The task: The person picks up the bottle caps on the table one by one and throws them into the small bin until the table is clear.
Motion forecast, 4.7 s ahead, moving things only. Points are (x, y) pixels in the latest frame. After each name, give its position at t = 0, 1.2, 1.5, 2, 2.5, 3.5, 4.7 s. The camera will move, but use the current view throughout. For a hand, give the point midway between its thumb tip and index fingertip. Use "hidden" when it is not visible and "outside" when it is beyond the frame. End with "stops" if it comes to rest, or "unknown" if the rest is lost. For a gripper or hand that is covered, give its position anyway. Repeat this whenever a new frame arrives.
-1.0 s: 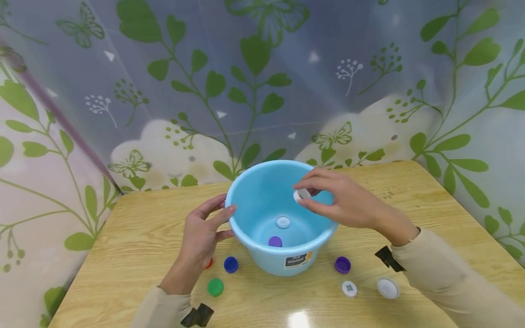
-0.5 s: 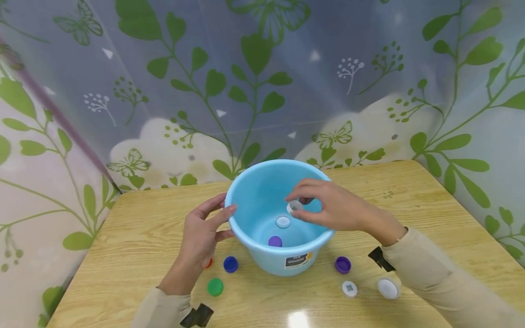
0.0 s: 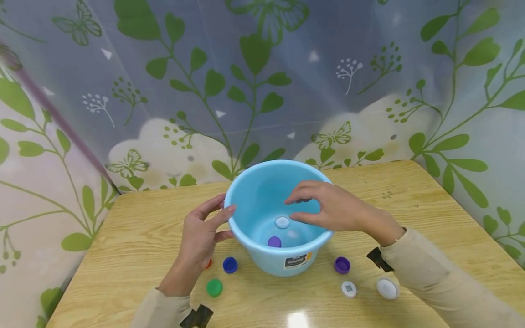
large white bottle cap: (386, 289) (386, 289) (386, 289) (386, 289) (389, 287) (384, 238) (299, 193)
right hand: (287, 210) (344, 206) (364, 225) (368, 272) (374, 287) (373, 236) (292, 196)

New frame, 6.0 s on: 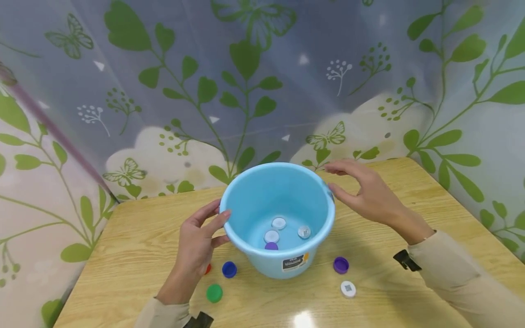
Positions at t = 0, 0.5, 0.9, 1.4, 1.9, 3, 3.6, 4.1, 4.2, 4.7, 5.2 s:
purple bottle cap: (340, 265) (340, 265) (340, 265) (341, 264) (341, 264) (307, 174) (289, 186) (292, 190) (292, 204) (281, 245) (281, 245)
right hand: (324, 180) (339, 229) (331, 260) (331, 264) (331, 263) (303, 178) (282, 188) (285, 192) (286, 193) (286, 189) (294, 181)

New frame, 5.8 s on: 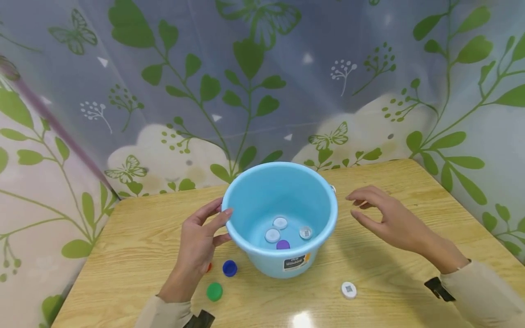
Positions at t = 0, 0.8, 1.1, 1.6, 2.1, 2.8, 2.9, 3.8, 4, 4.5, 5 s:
white bottle cap with QR code: (349, 290) (347, 287) (348, 287) (348, 286) (356, 217) (304, 172) (298, 173) (288, 230) stops
right hand: (345, 205) (337, 286) (338, 287) (339, 283) (348, 218) (299, 173) (294, 174) (292, 184) (298, 173) (321, 174) (317, 173)

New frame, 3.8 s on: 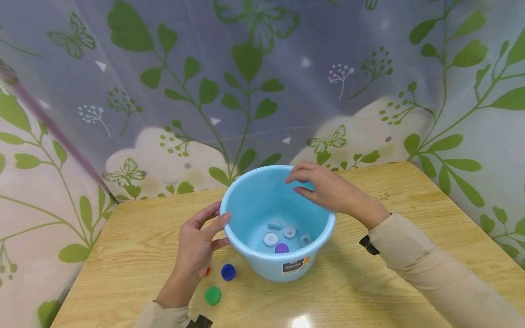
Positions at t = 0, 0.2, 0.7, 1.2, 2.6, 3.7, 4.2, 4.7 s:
red bottle cap: (207, 271) (207, 271) (207, 271) (207, 271) (207, 271) (202, 268) (205, 267) (194, 235)
left hand: (230, 206) (230, 207) (230, 206) (230, 206) (227, 205) (210, 258) (216, 262) (205, 230)
right hand: (290, 187) (296, 176) (319, 177) (315, 176) (306, 180) stops

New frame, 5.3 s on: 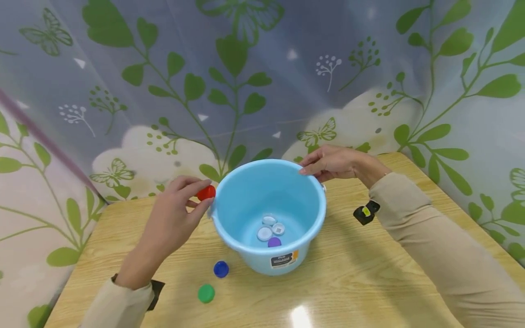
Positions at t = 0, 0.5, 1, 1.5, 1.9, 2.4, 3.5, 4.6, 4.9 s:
red bottle cap: (206, 193) (235, 195) (284, 237) stops
green bottle cap: (206, 293) (206, 293) (206, 293) (206, 293) (206, 293) (205, 292) (195, 276) (233, 193) (240, 199)
left hand: (215, 192) (242, 195) (242, 198) (207, 188) (201, 227) (216, 280) (206, 269) (241, 191) (248, 198)

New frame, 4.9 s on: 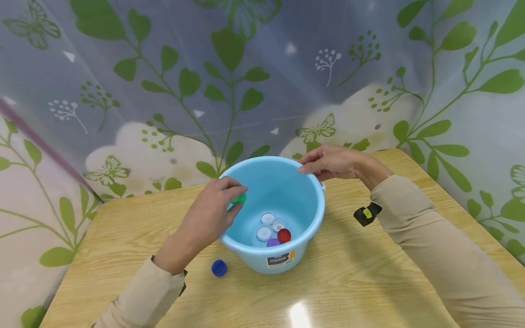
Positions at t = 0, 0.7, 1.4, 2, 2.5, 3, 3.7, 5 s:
green bottle cap: (238, 198) (268, 217) stops
blue bottle cap: (219, 268) (219, 268) (219, 268) (217, 268) (218, 268) (216, 268) (180, 218) (234, 191)
left hand: (245, 196) (233, 186) (203, 229) (226, 259) (226, 260) (225, 260) (192, 213) (246, 190)

